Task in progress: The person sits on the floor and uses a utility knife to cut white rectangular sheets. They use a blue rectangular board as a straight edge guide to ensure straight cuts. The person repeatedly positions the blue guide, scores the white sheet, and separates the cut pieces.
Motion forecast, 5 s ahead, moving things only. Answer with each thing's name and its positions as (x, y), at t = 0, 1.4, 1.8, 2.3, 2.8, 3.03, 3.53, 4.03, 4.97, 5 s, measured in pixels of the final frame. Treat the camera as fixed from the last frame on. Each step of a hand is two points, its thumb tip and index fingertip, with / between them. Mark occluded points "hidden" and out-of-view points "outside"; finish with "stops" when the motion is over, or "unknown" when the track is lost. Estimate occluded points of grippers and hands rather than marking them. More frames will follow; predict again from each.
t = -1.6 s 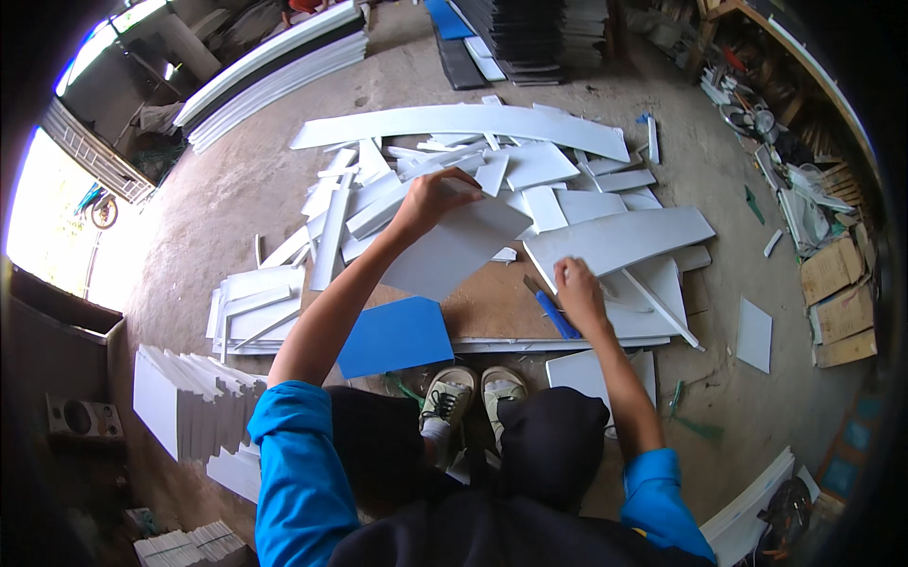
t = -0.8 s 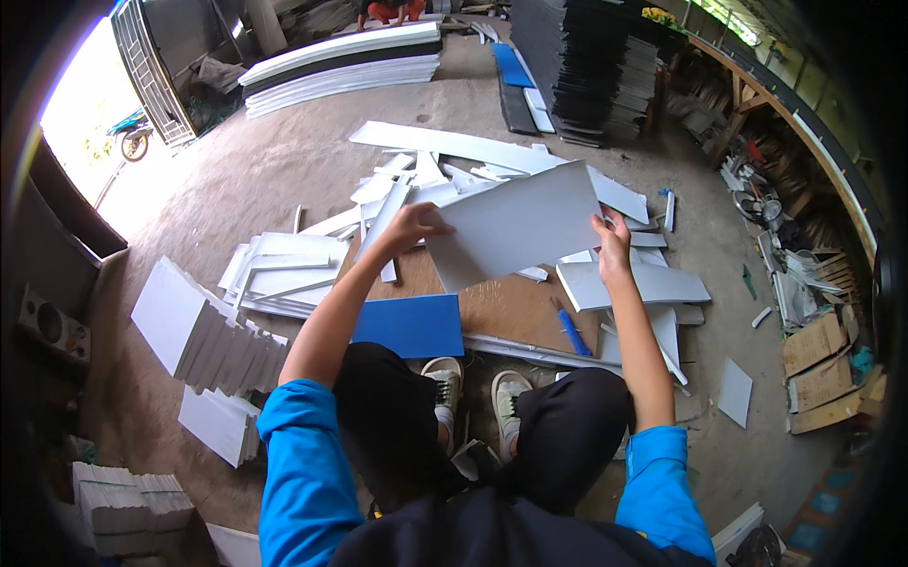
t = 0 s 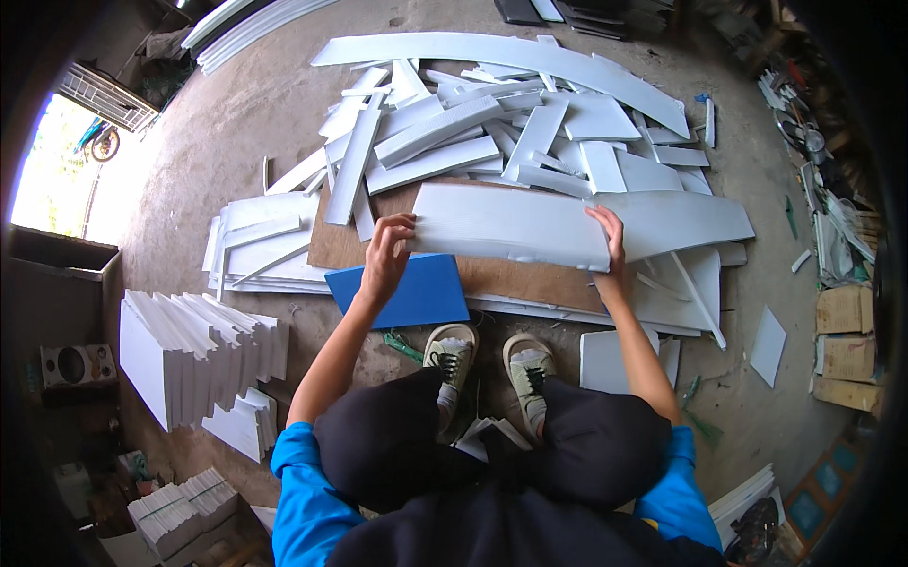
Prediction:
white rectangular foam sheet: (511, 225) (471, 195) (457, 195) (470, 213) (470, 218) (472, 218) (469, 218) (473, 220) (330, 160) (336, 161)
blue rectangular board: (407, 291) (460, 244) (463, 243) (474, 262) (472, 268) (472, 267) (470, 266) (472, 267) (453, 175) (458, 168)
left hand: (409, 240)/(408, 229) (383, 222)/(367, 209) (401, 237)/(384, 220) (416, 259)/(394, 237) (413, 267)/(392, 243) (414, 266)/(393, 243) (409, 262)/(393, 239) (408, 253)/(392, 241) (297, 217)/(348, 174) (317, 214)/(361, 173)
right hand: (579, 237)/(599, 209) (535, 228)/(546, 211) (531, 223)/(546, 205) (542, 254)/(555, 228) (542, 255)/(556, 228) (540, 255)/(555, 228) (539, 256)/(555, 230) (543, 248)/(561, 228) (584, 193)/(604, 183) (584, 193)/(605, 184)

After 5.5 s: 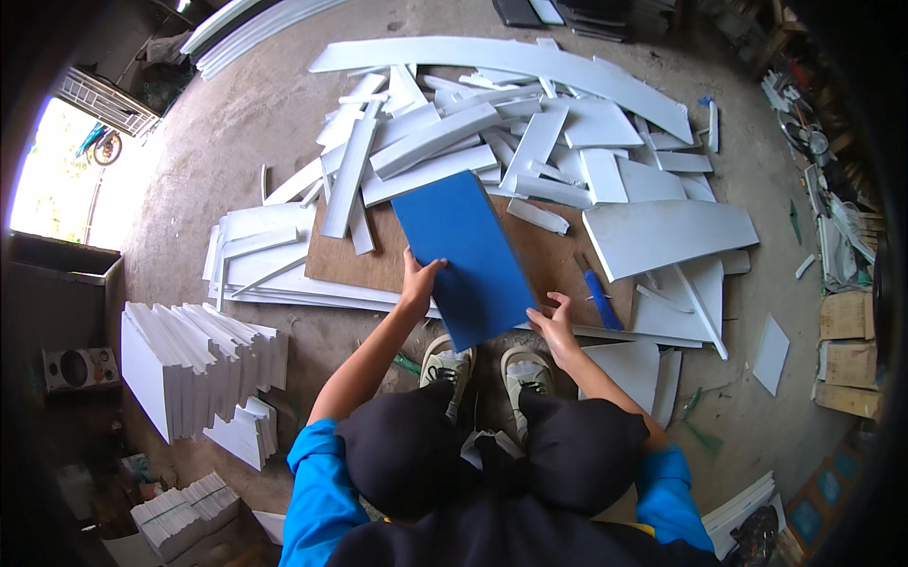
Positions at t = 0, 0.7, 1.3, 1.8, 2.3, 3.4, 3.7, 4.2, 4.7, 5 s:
white rectangular foam sheet: (504, 234) (507, 250) (506, 253) (506, 252) (510, 247) (510, 249) (513, 255) stops
blue rectangular board: (464, 259) (466, 263) (467, 261) (466, 261) (473, 257) (473, 261) (476, 267) (478, 275) stops
blue utility knife: (597, 295) (597, 295) (597, 295) (597, 295) (597, 295) (553, 257) (550, 251) (538, 249) (521, 225) (519, 223)
left hand: (443, 259)/(423, 241) (447, 266)/(413, 236) (443, 267)/(408, 241) (444, 266)/(408, 239) (451, 248)/(428, 201) (476, 190)/(468, 180) (477, 198)/(465, 191) stops
right hand: (530, 304)/(549, 290) (526, 242)/(526, 231) (511, 249)/(515, 237) (512, 249)/(516, 236) (573, 282)/(575, 271) (555, 253)/(546, 264) (549, 245)/(544, 265) (533, 253)/(528, 250) (519, 227)/(524, 241) (516, 233)/(522, 238)

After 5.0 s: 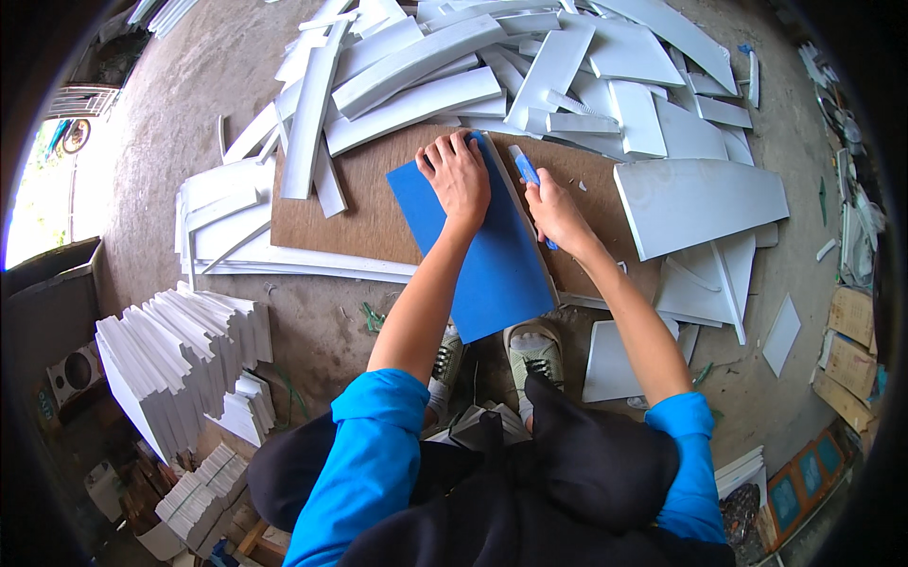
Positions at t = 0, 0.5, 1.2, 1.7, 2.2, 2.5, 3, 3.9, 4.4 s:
blue utility knife: (529, 174) (495, 151) (545, 254) (503, 145) (539, 233) (567, 255) (499, 141) (536, 231) (497, 140)
right hand: (525, 185)/(531, 189) (499, 171)/(512, 160) (549, 268)/(557, 258) (501, 161)/(512, 159) (540, 251)/(545, 243) (564, 270)/(569, 259) (498, 161)/(508, 155) (545, 241)/(545, 237) (497, 159)/(505, 151)

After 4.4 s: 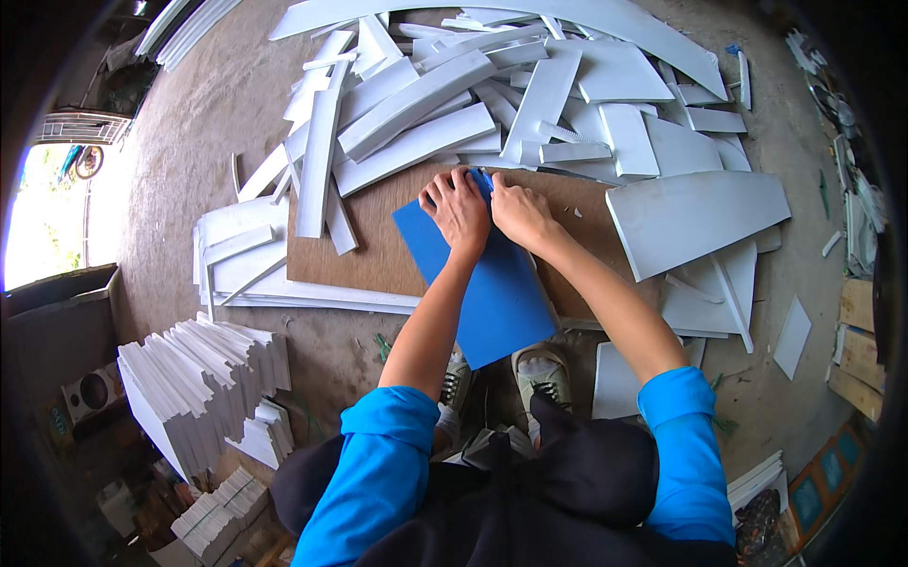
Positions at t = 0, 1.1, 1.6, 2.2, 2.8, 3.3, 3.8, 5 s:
white rectangular foam sheet: (546, 295) (546, 295) (546, 295) (546, 295) (525, 240) (535, 218) (550, 247) (550, 247)
blue rectangular board: (482, 272) (482, 272) (482, 272) (482, 272) (469, 255) (467, 229) (471, 221) (471, 221)
blue utility knife: (488, 181) (494, 182) (483, 180) (537, 275) (530, 268) (526, 242) (525, 230) (556, 302)
left hand: (470, 179)/(462, 174) (470, 177)/(462, 172) (471, 177)/(461, 174) (467, 175)/(456, 172) (523, 337)/(521, 289) (523, 316)/(517, 257) (525, 304)/(516, 245) (526, 302)/(514, 243)
right hand: (496, 193)/(503, 184) (503, 194)/(510, 188) (490, 188)/(499, 185) (550, 293)/(551, 283) (534, 283)/(539, 275) (533, 257)/(537, 250) (534, 245)/(537, 239) (559, 314)/(567, 309)

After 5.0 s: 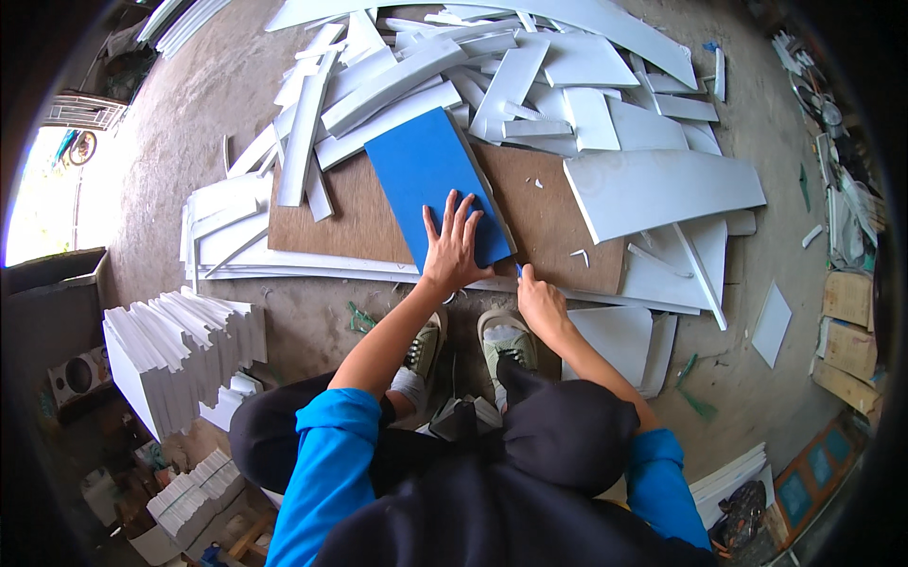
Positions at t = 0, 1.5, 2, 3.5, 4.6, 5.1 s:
blue utility knife: (519, 271) (501, 195) (509, 239) (471, 131) (485, 174) (509, 245)
right hand: (522, 282)/(530, 278) (472, 161)/(476, 160) (518, 255)/(521, 252) (468, 127)/(479, 127) (461, 150)/(462, 151) (518, 255)/(521, 254)

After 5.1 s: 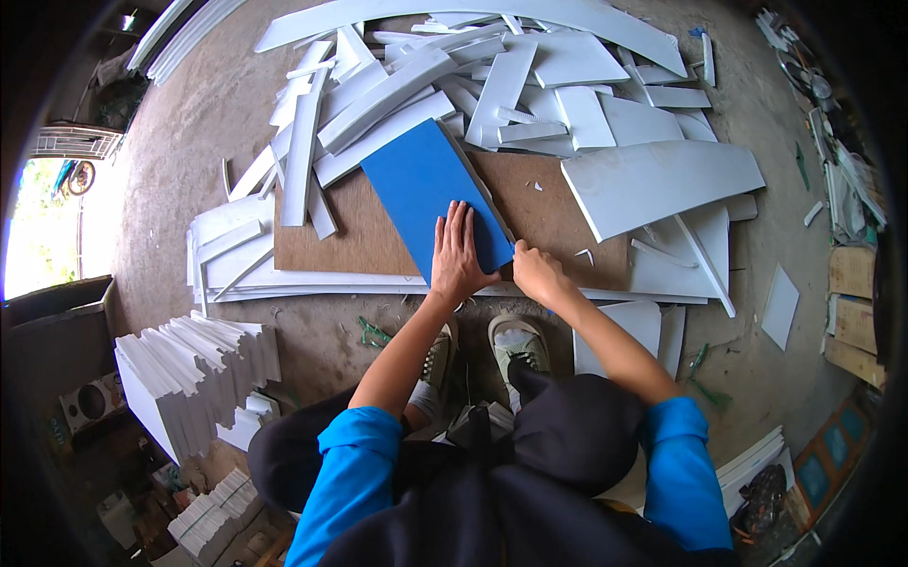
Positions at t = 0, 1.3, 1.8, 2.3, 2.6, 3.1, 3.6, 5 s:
white rectangular foam sheet: (477, 179) (462, 193) (384, 170) (275, 288) (403, 325) (490, 430) (517, 459) (427, 318)
blue rectangular board: (437, 198) (433, 203) (382, 287) stops
blue utility knife: (514, 248) (572, 232) (572, 232) (572, 232) (572, 232) hidden hidden (579, 195)
left hand: (497, 271)/(469, 209) (408, 230)/(396, 226) (349, 158)/(344, 155) (335, 165)/(340, 179) (424, 189)/(387, 164) (513, 156)/(465, 103) (536, 187)/(499, 133) (450, 170)/(447, 129)
right hand: (523, 258)/(526, 256) (494, 202)/(503, 188) (548, 96)/(563, 71) (427, 61)/(483, 16) (544, 53)/(577, 26) (559, 180)/(585, 123) (585, 157)/(604, 115) (578, 202)/(575, 191)

